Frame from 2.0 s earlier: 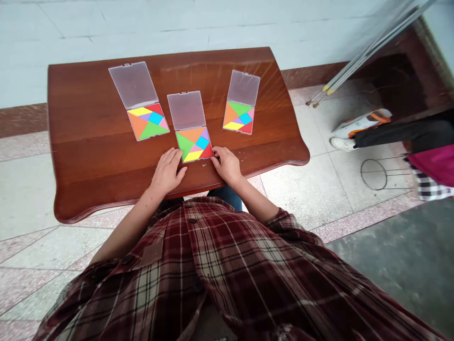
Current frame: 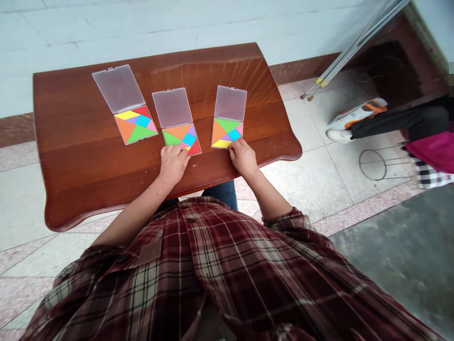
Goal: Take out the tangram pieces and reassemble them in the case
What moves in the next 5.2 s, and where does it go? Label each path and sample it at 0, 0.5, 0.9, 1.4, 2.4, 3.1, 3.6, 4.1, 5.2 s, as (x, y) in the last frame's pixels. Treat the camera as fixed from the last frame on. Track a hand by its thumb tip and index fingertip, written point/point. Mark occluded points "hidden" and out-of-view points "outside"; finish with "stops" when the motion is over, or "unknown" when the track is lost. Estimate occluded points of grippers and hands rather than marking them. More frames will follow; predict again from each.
clear plastic tangram case: (177, 123) (170, 107) (168, 104) stops
clear plastic tangram case: (229, 119) (223, 126) (218, 137) (215, 142) stops
large green triangle piece: (228, 124) (223, 133) (217, 143) (215, 148) (211, 149) (210, 147) (231, 133) (245, 147) (245, 147)
blue square piece: (235, 135) (229, 142) (222, 153) (220, 158) (220, 158) (220, 158) (220, 158) (220, 158) (248, 142)
small pink triangle piece: (240, 129) (235, 136) (229, 148) (227, 151) hidden hidden (226, 149) stops
small purple triangle piece: (227, 138) (222, 146) (214, 157) (213, 162) stops
large orange triangle piece: (218, 132) (212, 139) (206, 149) (203, 155) stops
yellow parallelogram piece: (221, 144) (216, 152) (209, 163) (209, 169) stops
left hand: (189, 157)/(188, 157) (182, 137)/(181, 143) (197, 158)/(199, 155) (196, 164)/(199, 161) (208, 174)/(207, 165) stops
right hand: (231, 150)/(228, 151) (226, 157)/(223, 158) (215, 169)/(215, 170) (227, 158)/(227, 155) (215, 157)/(214, 145) (215, 151)/(215, 143) (233, 135)/(235, 136) (231, 157)/(223, 150) (247, 143)/(244, 140)

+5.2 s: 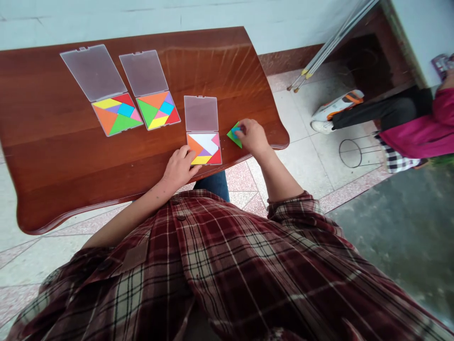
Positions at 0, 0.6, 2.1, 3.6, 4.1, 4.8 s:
small purple triangle piece: (204, 152) (204, 152) (205, 151) (237, 132) stops
large orange triangle piece: (194, 145) (194, 145) (194, 145) (193, 145) (241, 115) (245, 114)
right hand: (236, 133)/(234, 131) (219, 139)/(217, 134) (205, 156)/(205, 148) (198, 147)/(198, 145) (248, 116)/(250, 119) (222, 145)/(218, 141)

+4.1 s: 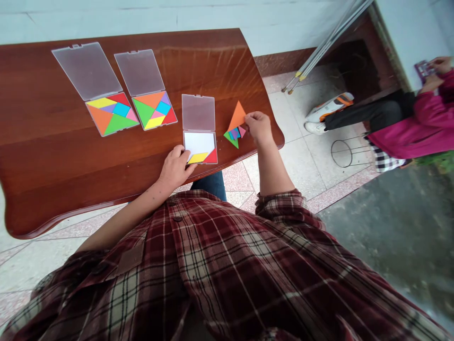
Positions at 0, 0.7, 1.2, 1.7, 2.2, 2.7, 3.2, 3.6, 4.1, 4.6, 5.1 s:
yellow parallelogram piece: (198, 157) (198, 157) (196, 157) (223, 122) stops
red triangle piece: (212, 157) (212, 157) (212, 157) (212, 157) (211, 158) (211, 159) (210, 158) (207, 148) (191, 155) (189, 158) (191, 159)
left hand: (193, 164)/(190, 158) (193, 165)/(191, 158) (194, 165)/(190, 153) (193, 165)/(190, 158) (194, 165)/(190, 158) (194, 165)/(190, 158) (194, 165)/(190, 157) (193, 164)/(190, 156) (194, 165)/(188, 144) (193, 165)/(188, 146) (194, 165)/(190, 158)
right hand: (244, 117)/(246, 120) (219, 146)/(215, 142) (203, 161)/(203, 160) (227, 122)/(228, 118) (217, 162)/(206, 157) (216, 160)/(213, 159) (214, 158)/(213, 158) (206, 148)/(208, 146) (196, 155)/(193, 154) (195, 156)/(192, 155) (197, 158)/(193, 159)

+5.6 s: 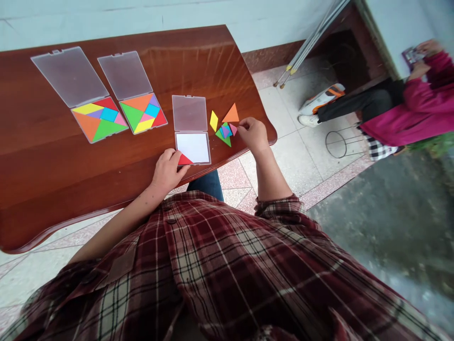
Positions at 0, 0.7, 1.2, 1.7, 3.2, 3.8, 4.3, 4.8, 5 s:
large orange triangle piece: (232, 115) (231, 117) (209, 146) (199, 154) (202, 149) stops
right hand: (239, 128)/(238, 128) (230, 115)/(235, 108) (209, 138)/(206, 135) (193, 148)/(199, 145) (200, 154)/(199, 143) (233, 136)/(234, 131) (220, 142)/(228, 131) (220, 135)/(226, 126) (220, 135)/(226, 127)

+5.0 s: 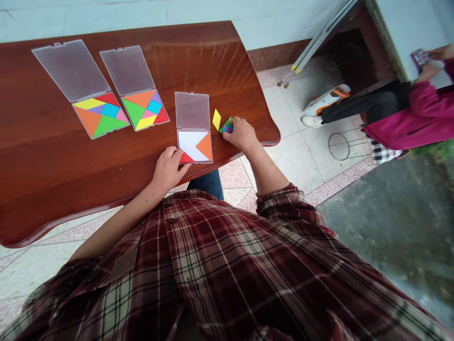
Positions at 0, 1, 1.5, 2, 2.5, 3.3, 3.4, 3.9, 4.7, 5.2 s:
large green triangle piece: (226, 128) (227, 127) (226, 126) (225, 125) (215, 129) (197, 136) (192, 137) (189, 135) stops
blue square piece: (229, 127) (234, 110) stops
small purple triangle piece: (227, 128) (233, 113) stops
right hand: (222, 134)/(229, 125) (224, 133)/(229, 125) (223, 132)/(229, 126) (222, 130)/(224, 117) (224, 128)/(227, 118) (203, 137)/(201, 133) (199, 139)/(199, 136) (193, 145)/(193, 136) stops

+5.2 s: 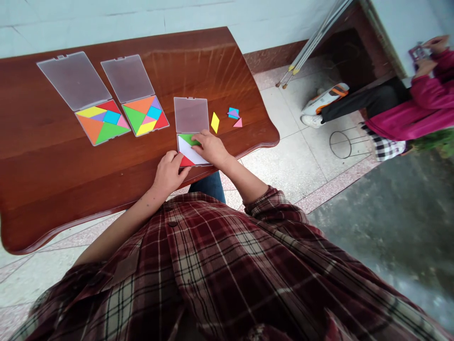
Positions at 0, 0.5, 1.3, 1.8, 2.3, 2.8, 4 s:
yellow parallelogram piece: (215, 122) (215, 122) (215, 116) (216, 120) (195, 137) (183, 143) (182, 144)
right hand: (194, 146)/(191, 141) (221, 127)/(221, 123) (207, 117)/(214, 116) (208, 117)/(215, 117) (192, 137)/(194, 134) (184, 143)/(184, 138) (196, 141)/(191, 140)

